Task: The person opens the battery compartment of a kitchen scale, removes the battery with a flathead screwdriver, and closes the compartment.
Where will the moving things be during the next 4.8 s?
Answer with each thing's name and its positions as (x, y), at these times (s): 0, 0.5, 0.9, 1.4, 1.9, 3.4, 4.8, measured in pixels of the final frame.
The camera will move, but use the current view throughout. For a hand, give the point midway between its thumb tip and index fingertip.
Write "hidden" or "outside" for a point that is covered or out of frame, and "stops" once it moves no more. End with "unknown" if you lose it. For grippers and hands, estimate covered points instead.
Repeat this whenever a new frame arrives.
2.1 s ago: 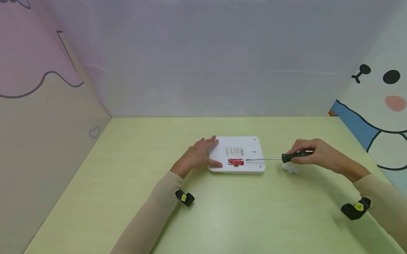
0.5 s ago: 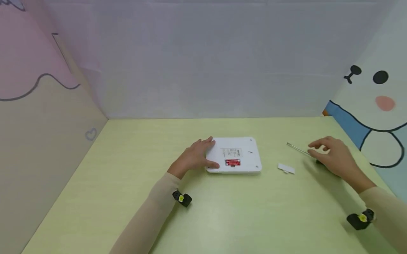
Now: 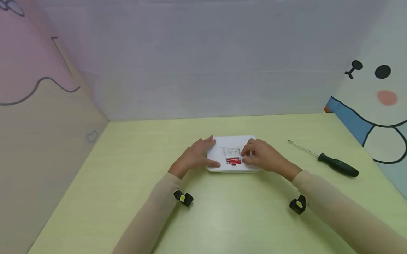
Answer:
red battery: (233, 159) (234, 160) (233, 159) (233, 159) (234, 159) (258, 153) (310, 165)

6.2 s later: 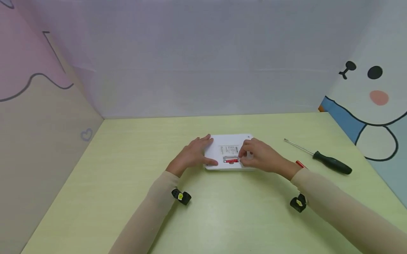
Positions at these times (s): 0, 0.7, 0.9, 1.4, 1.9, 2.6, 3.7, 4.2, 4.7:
red battery: (231, 161) (232, 161) (234, 160) (251, 150) (292, 152) (306, 165) hidden hidden hidden
right hand: (240, 161) (237, 161) (238, 161) (257, 153) (295, 156) (310, 170) (286, 167) stops

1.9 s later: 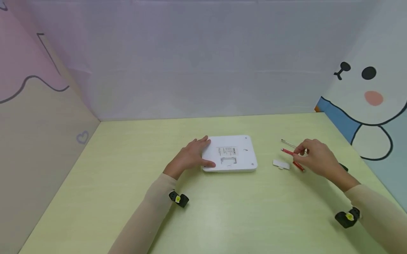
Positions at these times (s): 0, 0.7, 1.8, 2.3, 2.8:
red battery: (289, 152) (303, 165) hidden hidden hidden
right hand: (292, 157) (307, 170) (284, 168) stops

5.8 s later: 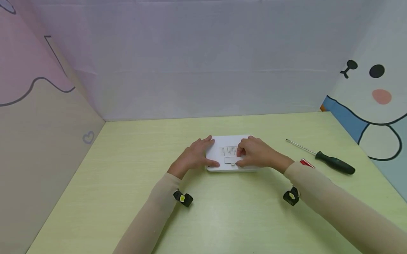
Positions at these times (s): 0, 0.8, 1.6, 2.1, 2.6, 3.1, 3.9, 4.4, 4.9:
white kitchen scale: (233, 153) (233, 153) (233, 153) (233, 153) (233, 154) (234, 153) (237, 147) (238, 142) (237, 142)
right hand: (237, 161) (234, 152) (238, 148) (258, 149) (257, 152) (258, 150) (261, 145) stops

